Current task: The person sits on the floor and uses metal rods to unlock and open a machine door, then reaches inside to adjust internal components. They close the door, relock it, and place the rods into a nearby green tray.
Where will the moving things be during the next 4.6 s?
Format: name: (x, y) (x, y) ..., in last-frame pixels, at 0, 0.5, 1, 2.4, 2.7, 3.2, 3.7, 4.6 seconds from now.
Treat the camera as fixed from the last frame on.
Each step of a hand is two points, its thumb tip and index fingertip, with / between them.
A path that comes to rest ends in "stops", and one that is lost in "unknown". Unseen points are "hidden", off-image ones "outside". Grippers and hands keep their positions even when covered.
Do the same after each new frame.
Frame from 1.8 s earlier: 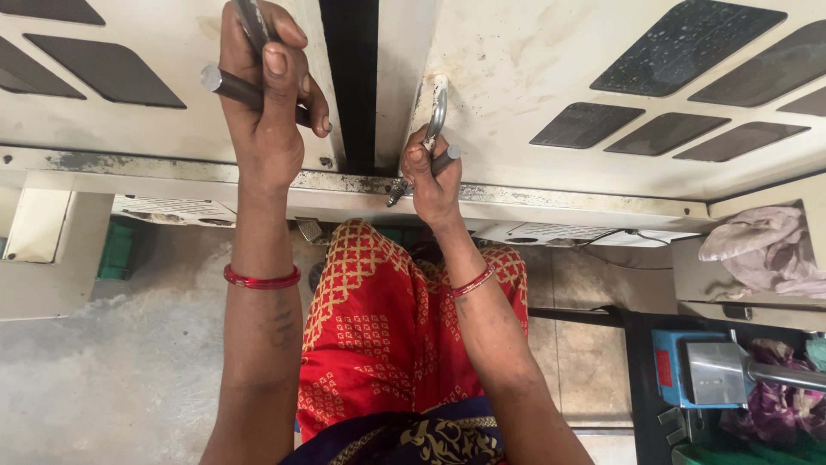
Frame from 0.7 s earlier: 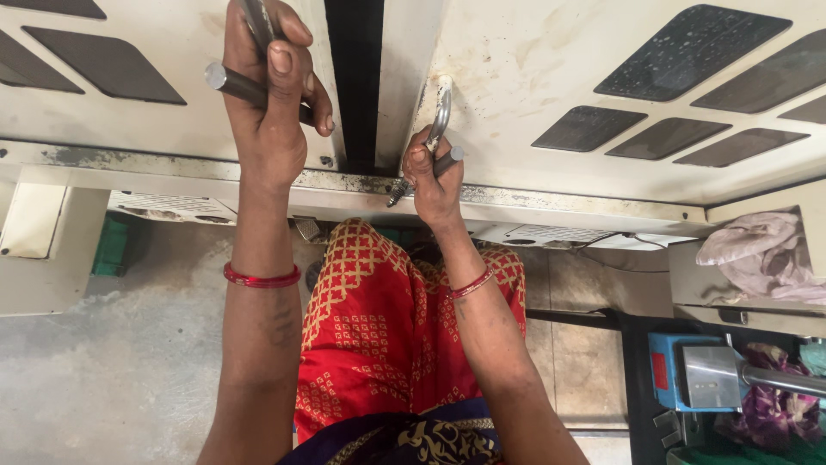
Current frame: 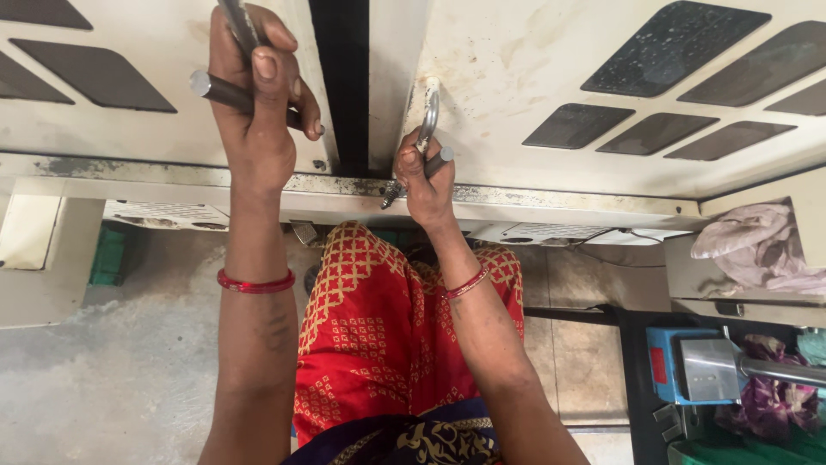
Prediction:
cream sliding door with long bar handle: (152, 75) (161, 73) (162, 73) (161, 74) (161, 74) (162, 74) stops

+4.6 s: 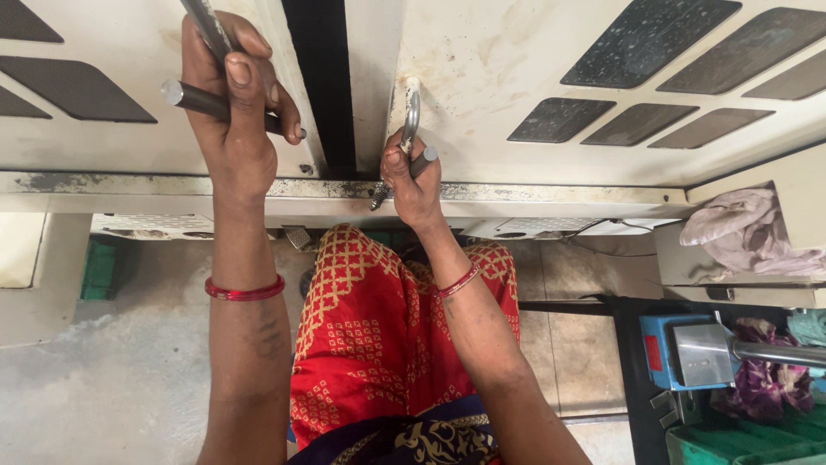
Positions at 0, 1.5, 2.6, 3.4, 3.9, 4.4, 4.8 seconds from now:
cream sliding door with long bar handle: (133, 85) (192, 93) (178, 88) (158, 87) (149, 86) stops
left hand: (231, 65)/(261, 61) (235, 72)/(256, 61) (233, 68)/(259, 60) (231, 58)/(255, 58) (229, 51)/(252, 67) (227, 53)/(251, 65) (231, 48)/(251, 58)

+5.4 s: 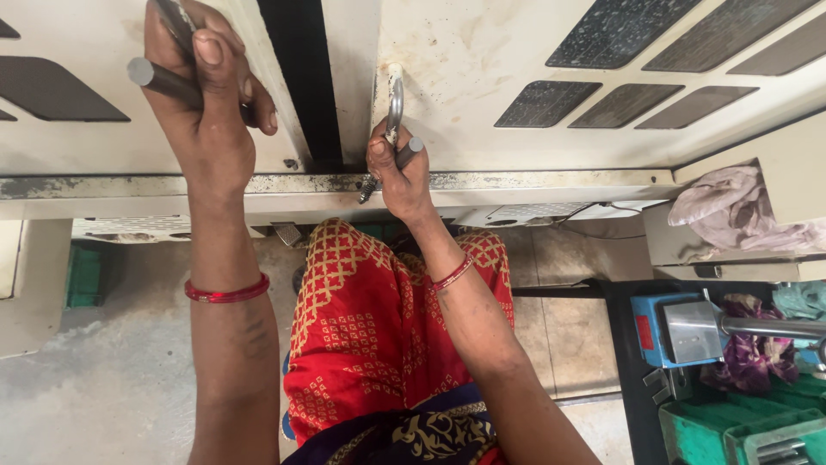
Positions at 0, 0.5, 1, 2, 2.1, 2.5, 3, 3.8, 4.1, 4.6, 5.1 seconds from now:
cream sliding door with long bar handle: (108, 84) (106, 86) (110, 87) (101, 83) (99, 82) (93, 77) (95, 70) (95, 66) (99, 58) (104, 55) (107, 54)
left hand: (203, 44)/(227, 56) (206, 41)/(228, 55) (207, 45)/(230, 51) (201, 45)/(223, 52) (199, 47)/(223, 52) (195, 40)/(225, 48) (195, 42)/(224, 43) stops

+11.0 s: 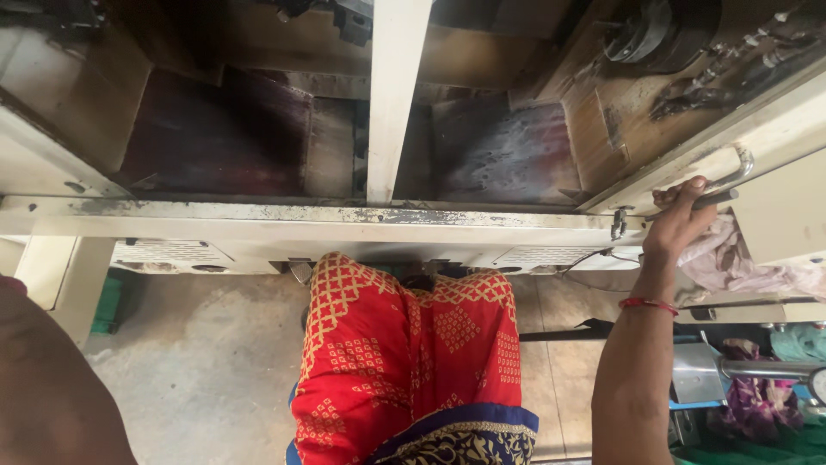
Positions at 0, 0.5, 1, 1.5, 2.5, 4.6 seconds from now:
dark metal rod: hidden hidden outside (129, 84) (200, 246) (191, 214)
metal rod with threaded tip: (690, 207) (692, 221) (388, 253) (312, 225) (196, 82) hidden
shiny machined metal rod: hidden hidden hidden (82, 3) (202, 221) (170, 188)
cream sliding door with curved chrome handle: (729, 149) (746, 158) (700, 164) (700, 164) hidden hidden
right hand: (701, 180)/(684, 186) (707, 201)/(701, 197) (381, 262)/(378, 244) (310, 228)/(316, 213) (204, 80)/(234, 48) unknown

